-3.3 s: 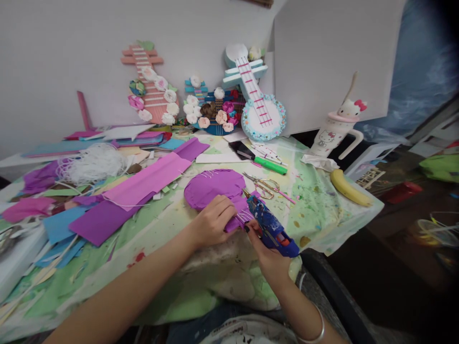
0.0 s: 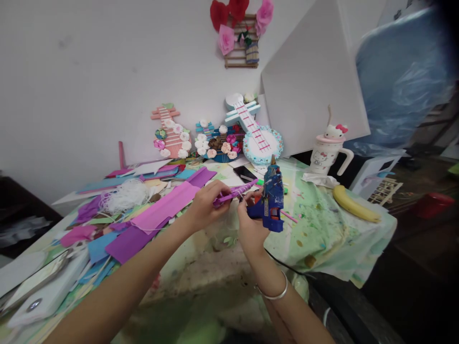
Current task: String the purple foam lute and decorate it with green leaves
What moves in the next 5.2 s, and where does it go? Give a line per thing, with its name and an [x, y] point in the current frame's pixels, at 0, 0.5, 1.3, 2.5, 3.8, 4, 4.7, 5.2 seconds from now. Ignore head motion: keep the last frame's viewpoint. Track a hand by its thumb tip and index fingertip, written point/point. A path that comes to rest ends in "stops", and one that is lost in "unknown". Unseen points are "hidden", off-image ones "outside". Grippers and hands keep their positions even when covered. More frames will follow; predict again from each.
purple foam lute: [229, 195] [238, 200] [228, 196] [213, 200] [207, 177] [205, 174] [205, 178] [223, 198]
blue hot glue gun: [272, 198] [274, 196] [279, 192] [248, 204] [254, 192] [257, 202] [270, 244] [256, 226]
white string piece: hidden hidden hidden [225, 199] [212, 172] [210, 179] [214, 217] [226, 216]
left hand: [227, 199]/[231, 196] [232, 204]/[236, 202] [223, 199]/[229, 198] [214, 204]/[219, 199] [195, 157]/[191, 153] [183, 148]/[178, 144] [202, 185]/[203, 182] [222, 218]/[225, 209]

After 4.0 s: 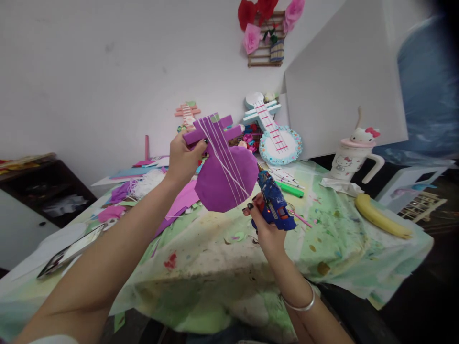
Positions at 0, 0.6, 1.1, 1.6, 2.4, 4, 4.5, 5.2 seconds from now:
purple foam lute: [224, 169] [224, 172] [240, 192] [232, 188] [230, 186] [230, 186] [230, 186] [225, 183]
blue hot glue gun: [273, 200] [284, 241] [271, 223] [278, 240] [272, 249] [273, 248] [273, 249] [276, 251]
white string piece: [229, 174] [231, 209] [243, 209] [241, 220] [241, 227] [242, 233] [243, 232] [241, 220]
left hand: [207, 143]/[203, 139] [221, 179]/[223, 176] [238, 212]/[242, 203] [233, 211]/[236, 202] [229, 209]/[234, 201] [231, 209]/[235, 201] [232, 209]/[235, 201] [225, 201]/[229, 193]
right hand: [251, 204]/[258, 202] [253, 246]/[258, 245] [244, 217]/[248, 215] [255, 241]/[255, 243] [251, 253]/[250, 263] [251, 254]/[254, 263] [251, 254]/[256, 277] [258, 255]/[254, 249]

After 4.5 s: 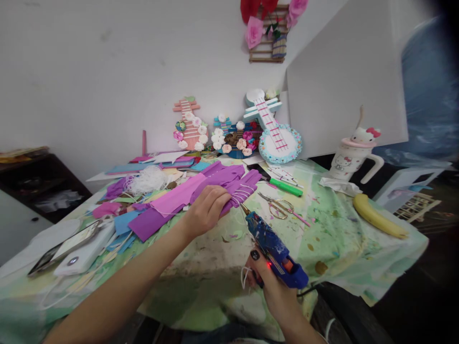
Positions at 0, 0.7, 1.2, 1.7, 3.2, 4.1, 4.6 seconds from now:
purple foam lute: [229, 183] [225, 180] [220, 177] [227, 182] [226, 191] [230, 198] [240, 216]
blue hot glue gun: [273, 248] [277, 251] [318, 208] [320, 218] stops
white string piece: [242, 231] [240, 219] [242, 213] [244, 206] [242, 207] [234, 199] [239, 211]
left hand: [231, 207]/[235, 199] [225, 199]/[229, 191] [220, 194]/[223, 188] [228, 202]/[233, 195] [223, 209]/[228, 200] [222, 194]/[223, 188] [223, 174]/[222, 170]
right hand: [251, 254]/[255, 276] [258, 254]/[253, 248] [317, 215]/[325, 212] [244, 220]/[238, 214] [254, 213]/[250, 234] [244, 218]/[239, 239] [253, 242]/[249, 262]

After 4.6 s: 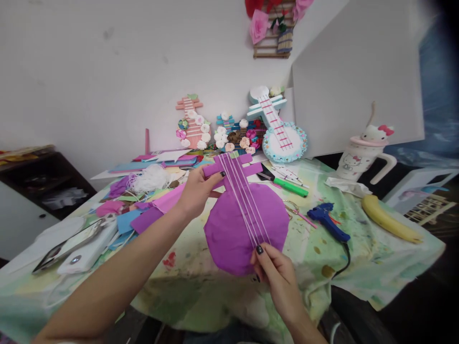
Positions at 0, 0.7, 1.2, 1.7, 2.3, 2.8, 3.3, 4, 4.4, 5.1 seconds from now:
purple foam lute: [245, 218] [245, 225] [246, 227] [245, 227] [246, 229] [247, 230] [247, 230] [245, 219] [244, 214] [245, 210]
white string piece: [243, 212] [244, 232] [244, 236] [244, 237] [246, 237] [245, 236] [243, 234] [243, 223] [241, 218] [242, 215]
left hand: [227, 174]/[226, 169] [229, 186]/[230, 187] [230, 191]/[231, 188] [231, 194]/[231, 190] [232, 196]/[232, 191] [234, 194]/[234, 193] [234, 195]/[233, 193] [232, 253]/[230, 266] [235, 230]/[237, 229] [246, 236]/[238, 230]
right hand: [258, 246]/[254, 266] [256, 273]/[249, 290] [254, 273]/[248, 289] [255, 275]/[247, 290] [258, 275]/[250, 288] [253, 271]/[247, 286] [251, 271]/[245, 284] [247, 251]/[242, 260] [244, 242]/[243, 248] [239, 237]/[242, 244]

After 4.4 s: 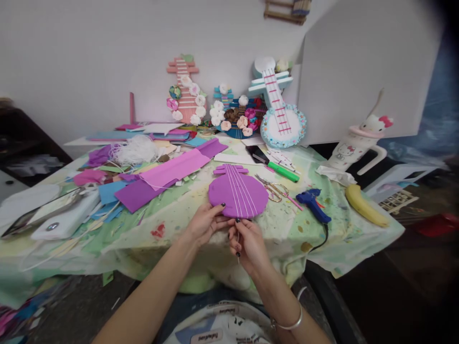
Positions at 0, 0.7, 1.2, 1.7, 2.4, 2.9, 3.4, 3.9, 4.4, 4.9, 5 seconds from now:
blue hot glue gun: [313, 204] [313, 204] [313, 204] [312, 200] [309, 218] [290, 226] [273, 234] [258, 241] [260, 241] [262, 245] [273, 244]
left hand: [226, 207]/[228, 206] [238, 213]/[230, 207] [247, 215]/[234, 210] [240, 213]/[231, 208] [238, 215]/[229, 210] stops
right hand: [235, 218]/[233, 223] [230, 213]/[233, 219] [239, 227]/[237, 230] [312, 207]/[324, 203] [308, 234]/[304, 222] unknown

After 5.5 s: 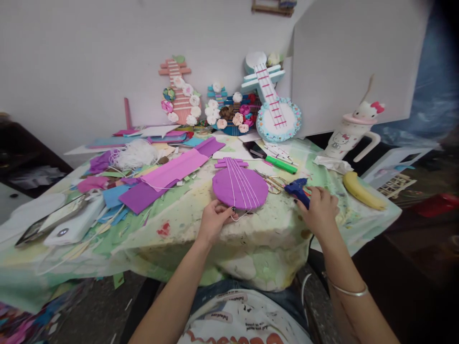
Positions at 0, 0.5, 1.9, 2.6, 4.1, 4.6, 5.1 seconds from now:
purple foam lute: [239, 185] [237, 184] [243, 164] [242, 163] [227, 158] [226, 168] [224, 169]
white string piece: [233, 191] [231, 190] [237, 176] [236, 173] [225, 171] [231, 180] [230, 179]
left hand: [237, 208]/[229, 206] [237, 206]/[228, 205] [236, 207]/[234, 208] [237, 205]/[233, 204] [223, 166]/[224, 167] [234, 176]/[233, 178] [231, 174]/[233, 172]
right hand: [298, 198]/[307, 189] [256, 184]/[260, 188] [264, 180]/[265, 177] [264, 181]/[265, 175] [211, 183]/[217, 184] [285, 206]/[284, 200] [301, 195]/[304, 192]

